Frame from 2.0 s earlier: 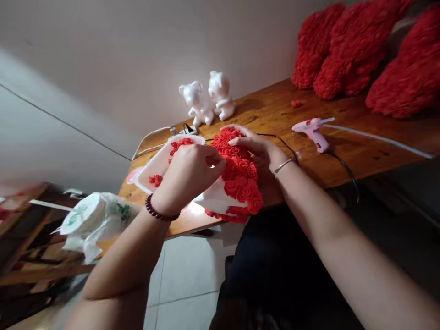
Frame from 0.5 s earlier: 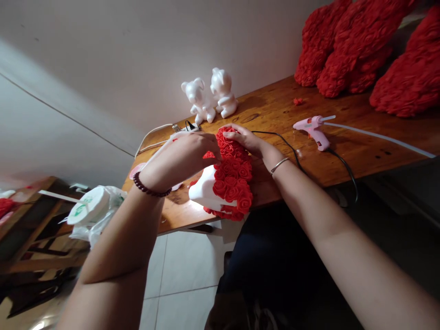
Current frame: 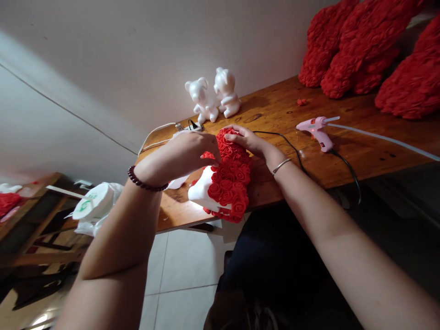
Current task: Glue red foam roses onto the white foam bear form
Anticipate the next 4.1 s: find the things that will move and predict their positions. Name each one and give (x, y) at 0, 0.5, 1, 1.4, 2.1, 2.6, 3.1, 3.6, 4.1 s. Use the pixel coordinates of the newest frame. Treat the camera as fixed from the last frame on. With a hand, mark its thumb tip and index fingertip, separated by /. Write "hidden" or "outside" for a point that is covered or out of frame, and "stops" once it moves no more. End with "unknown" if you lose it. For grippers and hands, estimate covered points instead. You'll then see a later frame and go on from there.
white foam bear partly covered in red roses: (224, 179) (230, 177) (243, 177) (247, 177) (249, 176) (247, 177) (243, 177) (243, 178) (243, 180)
red foam rose: hidden hidden hidden hidden (170, 155) (205, 153) (218, 149) (219, 152) (220, 155)
left hand: (223, 162)/(217, 164) (210, 203)/(204, 189) (244, 221)/(247, 203) (180, 157)/(181, 154) (181, 155)/(179, 152) (226, 152)/(228, 145) (234, 151)/(236, 151) (232, 153)/(237, 155) (233, 154)/(235, 162)

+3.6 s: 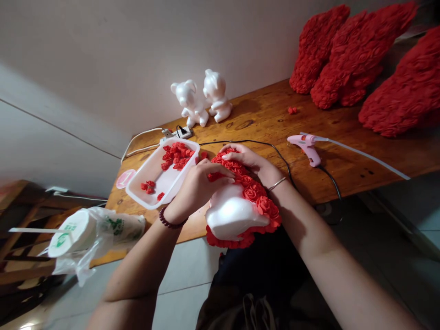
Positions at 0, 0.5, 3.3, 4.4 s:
left hand: (228, 178)/(232, 180) (229, 182)/(231, 189) (181, 168)/(177, 167) (230, 190)/(234, 190)
right hand: (222, 159)/(221, 154) (220, 161)/(220, 156) (224, 166)/(224, 163) (223, 165)/(222, 161)

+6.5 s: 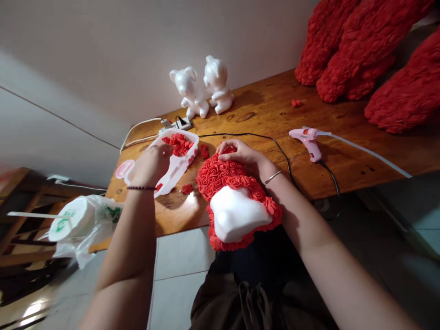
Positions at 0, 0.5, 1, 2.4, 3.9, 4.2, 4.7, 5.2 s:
white foam bear partly covered in red roses: (236, 199) (238, 199) (241, 198) (242, 199) (243, 200) (240, 199) (227, 182) (231, 182)
red foam rose: hidden hidden (210, 179) (211, 189) (214, 192) hidden hidden hidden
right hand: (218, 161)/(221, 156) (221, 159)/(216, 155) (223, 161)/(221, 153) (224, 161)/(219, 154) (224, 160)/(221, 155) (225, 160)/(223, 154) (231, 147)/(228, 140) (233, 135)/(236, 144)

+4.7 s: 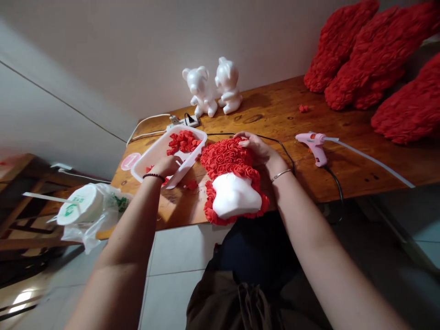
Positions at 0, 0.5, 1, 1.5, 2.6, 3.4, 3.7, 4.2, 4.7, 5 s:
white foam bear partly covered in red roses: (233, 180) (237, 180) (239, 180) stops
red foam rose: hidden hidden (204, 163) (216, 174) (219, 179) (220, 181) hidden hidden hidden hidden
red foam rose: hidden hidden hidden hidden hidden hidden hidden hidden (175, 155) (222, 164)
right hand: (239, 145)/(236, 138) (242, 134)/(244, 143) (236, 144)/(230, 143) (230, 148)/(230, 147) (227, 152)/(230, 149) (227, 151)/(230, 149) (229, 151)/(232, 149) stops

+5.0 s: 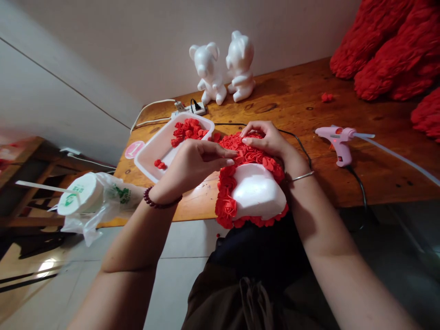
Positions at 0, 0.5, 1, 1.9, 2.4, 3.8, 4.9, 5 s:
red foam rose: (232, 159) (235, 162) (236, 167) hidden hidden hidden hidden hidden
left hand: (237, 161)/(232, 161) (236, 162)/(234, 162) (237, 166)/(233, 169) (223, 164)/(234, 149) (195, 140)/(205, 133) (224, 145)/(221, 143) (242, 164)/(245, 169) (241, 164)/(245, 170)

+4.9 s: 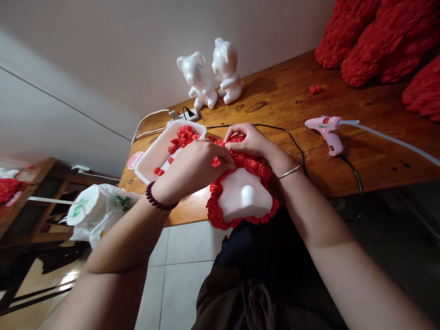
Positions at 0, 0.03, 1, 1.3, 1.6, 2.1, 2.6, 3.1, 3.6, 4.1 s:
left hand: (229, 164)/(233, 168) (229, 164)/(233, 169) (226, 167)/(228, 166) (174, 132)/(175, 129) (175, 147)/(177, 143) unknown
right hand: (225, 147)/(226, 144) (225, 147)/(226, 144) (223, 150)/(224, 147) (227, 146)/(228, 143) (230, 145)/(230, 142) (226, 146)/(226, 144) (217, 153)/(220, 149) stops

